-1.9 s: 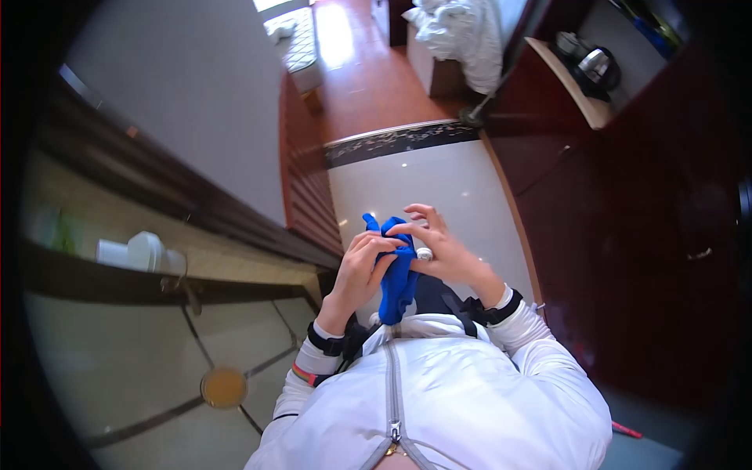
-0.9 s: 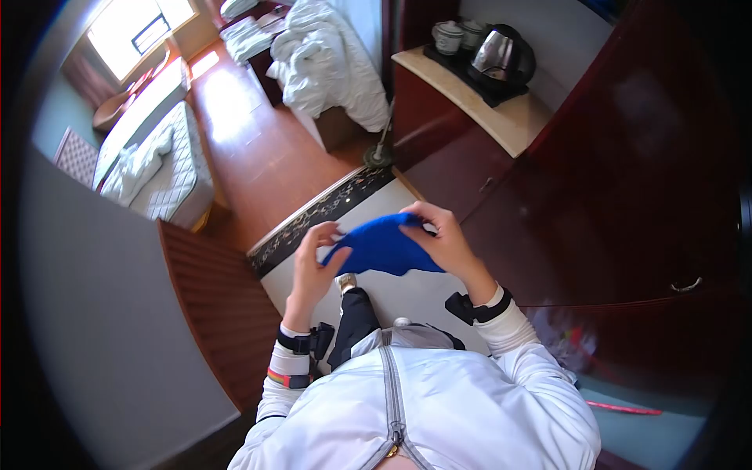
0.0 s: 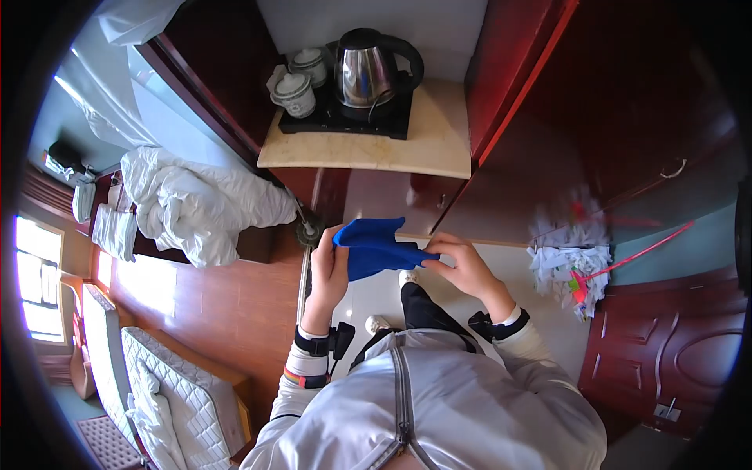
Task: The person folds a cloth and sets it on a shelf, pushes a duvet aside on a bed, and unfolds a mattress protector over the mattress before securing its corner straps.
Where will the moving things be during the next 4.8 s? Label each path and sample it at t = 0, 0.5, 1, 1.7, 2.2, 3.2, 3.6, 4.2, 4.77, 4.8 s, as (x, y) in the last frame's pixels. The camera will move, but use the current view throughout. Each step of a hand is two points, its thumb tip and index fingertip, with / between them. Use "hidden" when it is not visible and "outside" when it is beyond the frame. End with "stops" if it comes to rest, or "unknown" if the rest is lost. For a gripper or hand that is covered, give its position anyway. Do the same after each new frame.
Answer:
blue cloth: (376, 247) (393, 170) (443, 143) (475, 149) (469, 142) (483, 59) (448, 140) (444, 122) (432, 104) (433, 104)
left hand: (345, 239)/(349, 227) (354, 192)/(358, 177) (408, 182)/(409, 161) (428, 170)/(427, 166) (416, 150)/(407, 142) (422, 80)/(429, 77) (403, 184)/(403, 175) (404, 125)/(403, 121) (413, 142)/(410, 121) (410, 139)/(407, 119)
right hand: (426, 267)/(425, 256) (424, 194)/(416, 188) (449, 175)/(442, 167) (487, 173)/(487, 168) (483, 159)/(482, 153) (509, 108)/(509, 101) (459, 189)/(462, 184) (464, 138)/(471, 123) (444, 152)/(452, 136) (445, 149)/(454, 134)

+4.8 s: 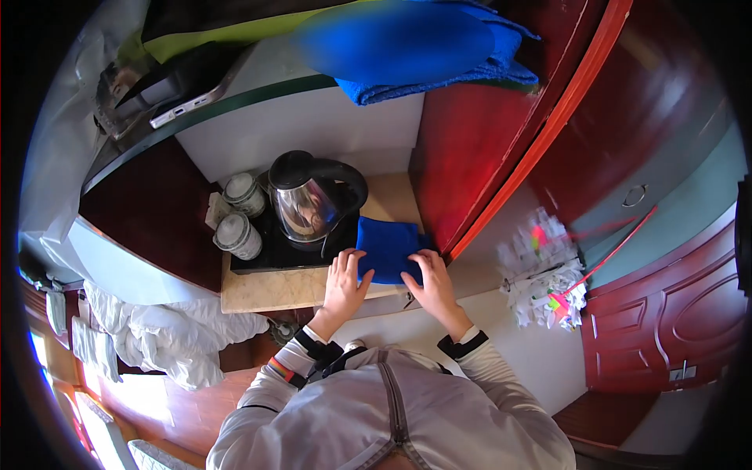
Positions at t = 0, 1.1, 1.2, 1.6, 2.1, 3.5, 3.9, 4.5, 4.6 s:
blue cloth: (389, 249) (400, 256) (401, 247) (391, 204) (387, 217) stops
left hand: (370, 274)/(363, 254) (370, 285)/(379, 275) (372, 282)/(379, 265) (366, 286)/(372, 264) (421, 319)/(430, 302) (612, 467)/(615, 469) (627, 464)/(627, 467) stops
right hand: (408, 274)/(414, 256) (387, 309)/(393, 281) (385, 297)/(393, 269) (379, 234)/(387, 215) (434, 306)/(434, 287) unknown

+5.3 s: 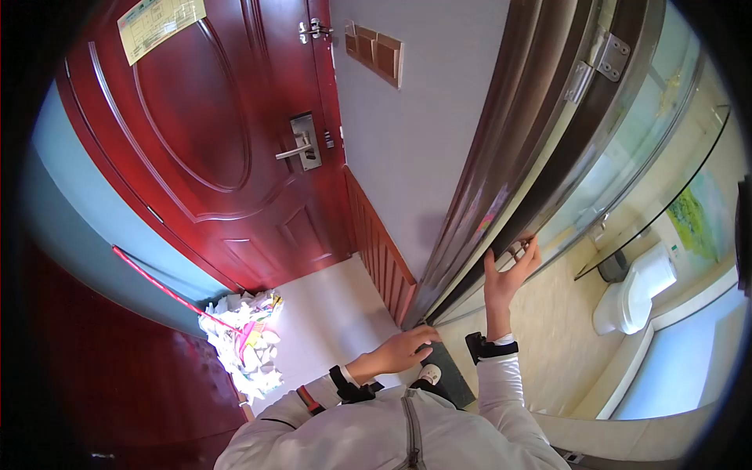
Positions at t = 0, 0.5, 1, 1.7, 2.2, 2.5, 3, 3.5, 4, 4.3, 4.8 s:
frosted glass door with brown frame: (605, 176) (578, 161) (592, 157) (539, 211) (534, 225) (528, 249) (518, 282) (509, 308) (509, 308) (509, 308) hidden
left hand: (430, 352)/(439, 340) (426, 350)/(433, 339) (419, 353)/(427, 342) (394, 364)/(393, 352) (368, 425)/(362, 414) outside outside outside outside unknown
right hand: (495, 253)/(536, 235) (494, 251)/(531, 226) (493, 253)/(531, 228) (491, 249)/(528, 227) (489, 256)/(521, 235) (284, 405)/(267, 392) outside unknown

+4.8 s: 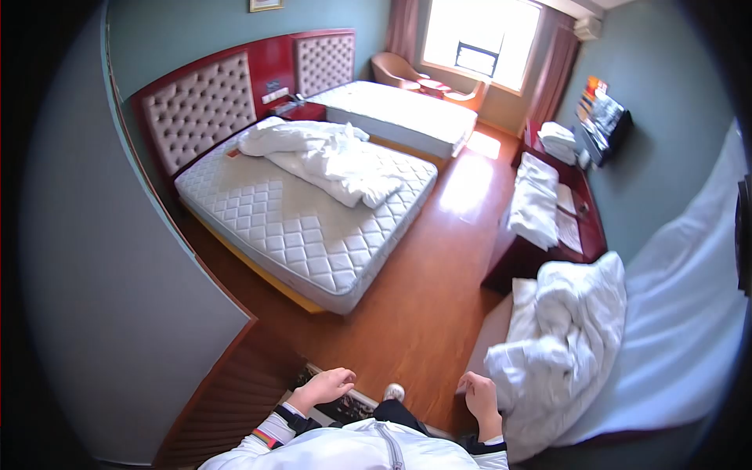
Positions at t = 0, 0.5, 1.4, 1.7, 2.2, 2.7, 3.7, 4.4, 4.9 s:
white duvet: (320, 156) (320, 156) (346, 154) (345, 158) (347, 137) (362, 116) (343, 115) (322, 104) (303, 135)
left hand: (353, 384)/(353, 377) (359, 279)/(357, 277) (373, 190)/(361, 201) (368, 191)/(364, 199) (389, 152)/(387, 157) (403, 123)/(402, 128) (381, 114)/(382, 118) (333, 90)/(336, 93) (322, 115)/(321, 118)
right hand: (469, 382)/(464, 383) (443, 240)/(438, 239) (467, 154)/(463, 153) (465, 139)/(461, 139) (453, 119)/(450, 119) (448, 110)/(446, 111) (400, 83)/(398, 84) (356, 80)/(354, 81) (321, 82)/(320, 84)

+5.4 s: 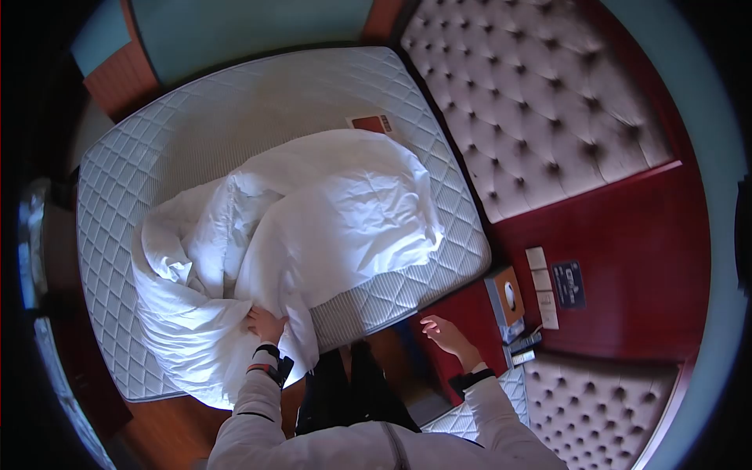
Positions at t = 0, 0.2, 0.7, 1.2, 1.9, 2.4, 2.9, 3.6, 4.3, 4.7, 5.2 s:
white duvet: (282, 247) (278, 252) (258, 290) (265, 420) outside outside stops
left hand: (285, 319)/(251, 308) (266, 317)/(253, 305) (318, 403)/(300, 386) (358, 435)/(336, 435) outside outside outside outside outside outside unknown
right hand: (427, 330)/(423, 322) (393, 304)/(390, 300) (285, 303)/(287, 324) (261, 442)/(263, 435) outside outside outside (153, 465)/(155, 465) (102, 441)/(103, 440) unknown

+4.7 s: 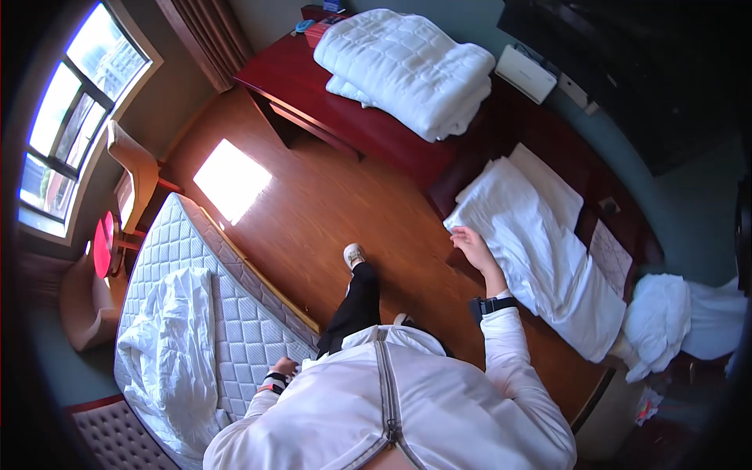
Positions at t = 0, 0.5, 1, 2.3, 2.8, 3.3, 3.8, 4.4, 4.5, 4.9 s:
white quilted mattress protector: (405, 68) (399, 64) (404, 69) (418, 82) (423, 351) (452, 433) outside outside outside outside
left hand: (297, 363)/(297, 364) (280, 155)/(272, 151) (346, 38)/(339, 47) (347, 29)/(359, 19) (426, 207)/(454, 194) (501, 375)/(511, 370) (563, 436)/(572, 435) outside outside outside
right hand: (454, 239)/(452, 230) (448, 103)/(467, 109) (452, 87)/(478, 100) (352, 80)/(399, 93) (322, 419)/(338, 449) outside outside outside outside outside

